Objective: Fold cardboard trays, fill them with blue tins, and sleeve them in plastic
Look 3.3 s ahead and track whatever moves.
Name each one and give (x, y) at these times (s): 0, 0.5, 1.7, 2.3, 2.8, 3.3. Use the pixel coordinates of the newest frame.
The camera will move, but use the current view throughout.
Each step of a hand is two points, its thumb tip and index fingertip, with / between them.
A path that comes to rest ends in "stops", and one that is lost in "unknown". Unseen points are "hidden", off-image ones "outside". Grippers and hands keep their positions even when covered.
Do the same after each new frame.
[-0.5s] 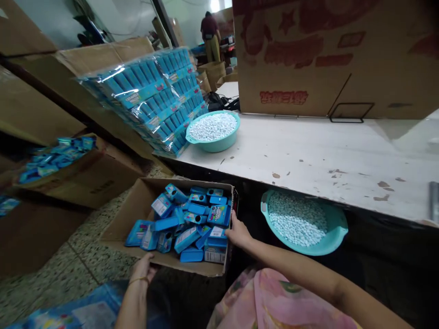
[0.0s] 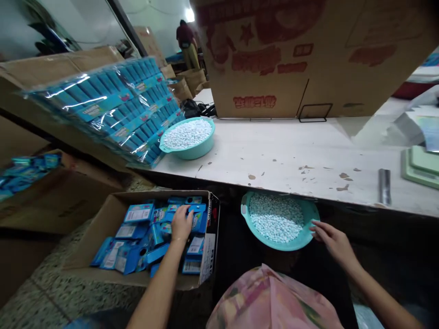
narrow metal scoop: (385, 186) (385, 186) (289, 217) (282, 204) (308, 217) (288, 212)
blue tin with label: hidden hidden (184, 221) (274, 236) (258, 211) (266, 210)
left hand: (193, 212)/(193, 207) (226, 197)/(224, 196) (178, 219)/(180, 214) (282, 266)/(267, 224) (262, 215)/(258, 209) (270, 215)/(266, 208)
right hand: (317, 228)/(312, 223) (389, 225)/(378, 219) (295, 230)/(293, 229) (280, 214)/(278, 217) (324, 220)/(318, 221) (292, 216)/(284, 212)

